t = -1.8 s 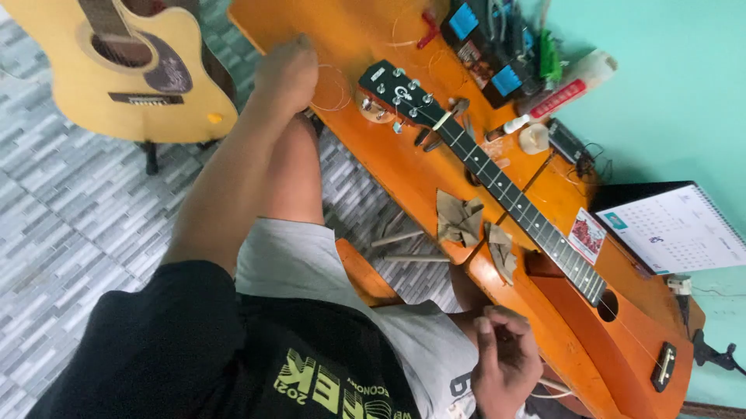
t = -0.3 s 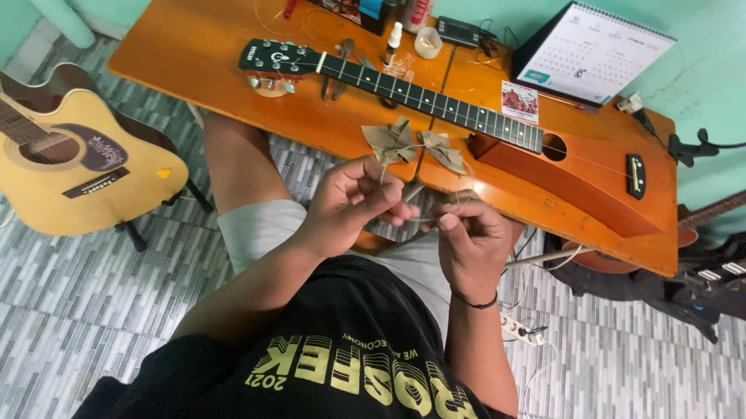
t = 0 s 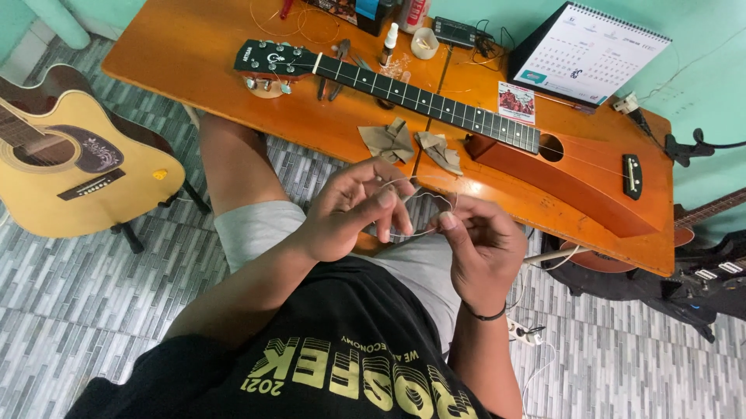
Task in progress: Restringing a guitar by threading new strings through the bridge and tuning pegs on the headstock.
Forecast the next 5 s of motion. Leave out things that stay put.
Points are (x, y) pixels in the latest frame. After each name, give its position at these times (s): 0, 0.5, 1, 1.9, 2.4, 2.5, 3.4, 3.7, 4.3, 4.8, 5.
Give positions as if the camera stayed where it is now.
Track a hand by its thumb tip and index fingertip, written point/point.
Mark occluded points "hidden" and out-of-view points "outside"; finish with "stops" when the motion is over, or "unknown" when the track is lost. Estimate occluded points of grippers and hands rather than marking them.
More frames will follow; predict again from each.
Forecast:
coiled guitar string: (417, 207) (418, 210) (420, 209) (410, 224) (419, 225) (419, 223) (420, 220) (425, 225) (427, 216) (426, 217) (430, 222)
left hand: (392, 198)/(413, 191) (392, 195)/(416, 211) (395, 190)/(395, 219) (419, 200)/(414, 212) (410, 197)/(415, 213) (412, 198)/(416, 216) (415, 213)/(415, 223) (419, 225)/(439, 192) (411, 216)/(431, 184) (402, 212)/(402, 191) (417, 238)/(425, 192)
right hand: (444, 212)/(452, 200) (443, 210)/(451, 206) (447, 216)/(454, 216) (416, 233)/(442, 207) (433, 223)/(420, 227) (429, 221)/(420, 226) (428, 214)/(441, 224) (432, 207)/(449, 226) (447, 212)/(444, 215) (431, 216)/(448, 224) (437, 207)/(450, 220)

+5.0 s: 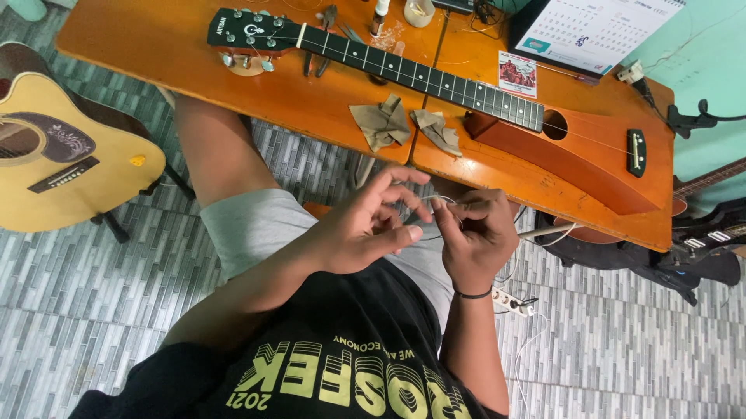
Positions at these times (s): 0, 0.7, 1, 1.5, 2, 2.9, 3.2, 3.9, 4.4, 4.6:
coiled guitar string: (429, 209) (411, 216) (426, 199) (410, 200) (427, 193) (441, 203) (439, 205) (439, 203) stops
left hand: (419, 235)/(426, 183) (416, 254)/(435, 181) (413, 219)/(418, 177) (387, 181)/(404, 188) (380, 210)/(418, 166) (408, 220)/(418, 186) (407, 233)/(413, 191) (414, 208)/(406, 182) (416, 205)/(418, 195) (413, 199)/(413, 194)
right hand: (438, 197)/(452, 209) (444, 204)/(429, 209) (485, 202)/(473, 206) (428, 213)/(428, 213) (500, 209)/(488, 210) (507, 201)/(496, 201) (498, 202)/(487, 203) (518, 215)/(506, 218) (523, 218)/(508, 220) (516, 222)/(501, 226)

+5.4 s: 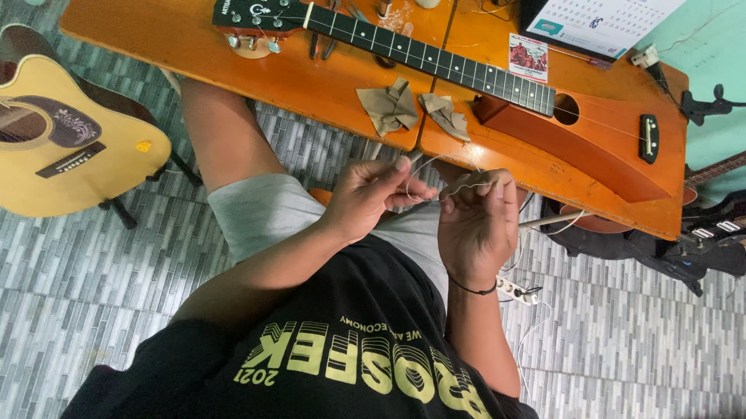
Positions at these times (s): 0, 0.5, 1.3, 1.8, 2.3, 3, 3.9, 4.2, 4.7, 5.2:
coiled guitar string: (445, 179) (443, 182) (424, 182) (413, 177) (417, 231) (414, 181) (421, 197) (427, 204) (417, 205) (452, 200)
left hand: (409, 162)/(422, 181) (426, 195)/(387, 203) (388, 157)/(411, 182) (392, 158)/(408, 163) (428, 204)/(433, 226) (399, 151)/(417, 177) (397, 165)/(414, 185) (423, 185)/(438, 175) (427, 186)/(435, 180) (440, 195)/(450, 193)
right hand: (501, 186)/(485, 193) (524, 187)/(510, 194) (490, 181)/(490, 179) (540, 169)/(491, 180) (440, 184)/(462, 138) (448, 213)/(445, 200) (453, 200)/(462, 201) (469, 195)/(464, 205) (432, 190)/(441, 185) (490, 178)/(479, 180)

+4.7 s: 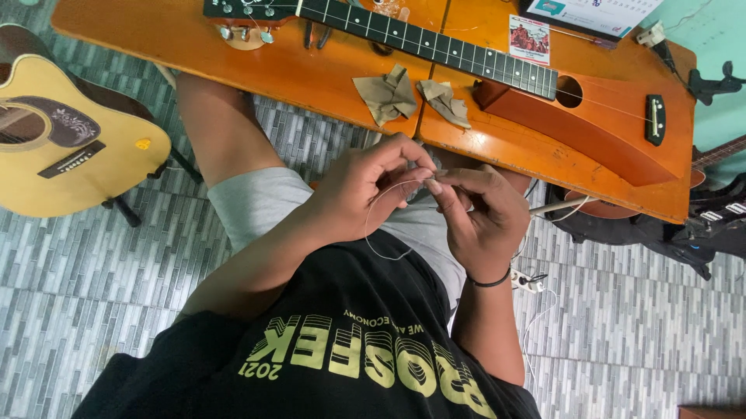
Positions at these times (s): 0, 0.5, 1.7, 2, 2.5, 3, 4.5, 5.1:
coiled guitar string: (415, 196) (451, 189) (441, 179) (441, 175) (447, 182) (423, 174) (437, 168) (433, 166)
left hand: (425, 176)/(433, 169) (439, 184)/(449, 182) (421, 179)/(415, 175) (420, 198)/(433, 160) (406, 166)/(407, 176) (422, 199)/(421, 222) (423, 200)/(423, 198) (426, 184)/(424, 198)
right hand: (431, 180)/(440, 174) (490, 165)/(478, 168) (474, 167)/(465, 166) (480, 154)/(474, 158) (490, 165)/(484, 165) (459, 164)/(454, 164) (483, 150)/(474, 148) (463, 155)/(460, 155)

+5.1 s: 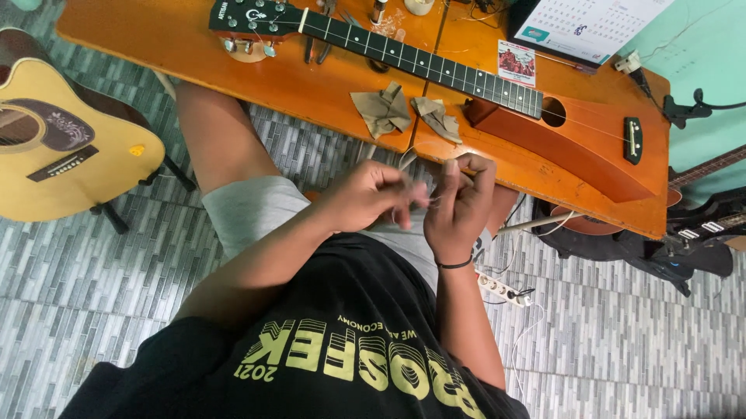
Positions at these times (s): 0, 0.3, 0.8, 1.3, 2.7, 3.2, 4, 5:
coiled guitar string: (429, 177) (429, 170) (438, 176) (429, 166) (430, 163) (431, 161) (440, 182) (453, 170)
left hand: (423, 193)/(421, 206) (424, 205)/(431, 177) (373, 145)/(382, 192) (409, 177)/(415, 172) (415, 176)/(411, 173) (419, 196)/(422, 196) (385, 162)/(394, 168) (412, 177)/(407, 183)
right hand: (457, 167)/(455, 167) (465, 162)/(461, 159) (510, 175)/(499, 171) (458, 159)/(454, 158) (455, 157)/(452, 157) (459, 155)/(454, 156) (500, 152)/(492, 153) (486, 160)/(479, 159)

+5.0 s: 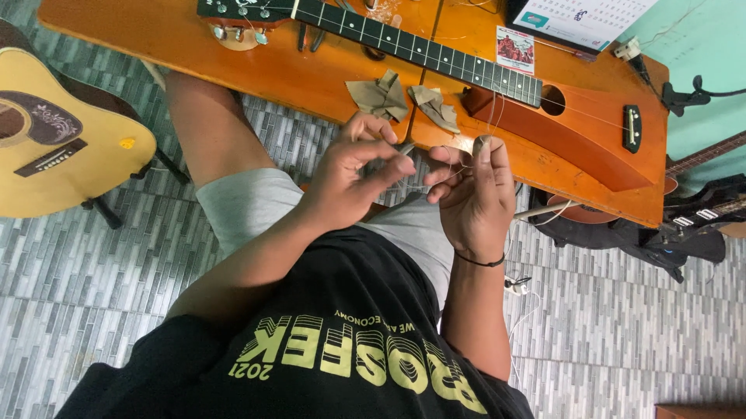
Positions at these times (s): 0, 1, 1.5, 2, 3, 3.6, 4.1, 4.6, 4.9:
coiled guitar string: (452, 161) (411, 179) (416, 176) (409, 184) (445, 166) (419, 188) (370, 214) (397, 185) (413, 206)
left hand: (410, 169)/(406, 175) (414, 171)/(382, 193) (418, 168)/(374, 190) (411, 159)/(370, 186) (363, 121)/(346, 150) (407, 166)/(397, 192) (392, 168)/(403, 177) (393, 163)/(389, 186) (413, 190)/(409, 205)
right hand: (486, 151)/(479, 149) (424, 175)/(436, 176) (432, 168)/(450, 173) (427, 171)/(422, 181) (548, 157)/(539, 148) (431, 136)/(433, 150) (434, 154)/(451, 104) (402, 189)/(407, 181) (429, 209)/(429, 204)

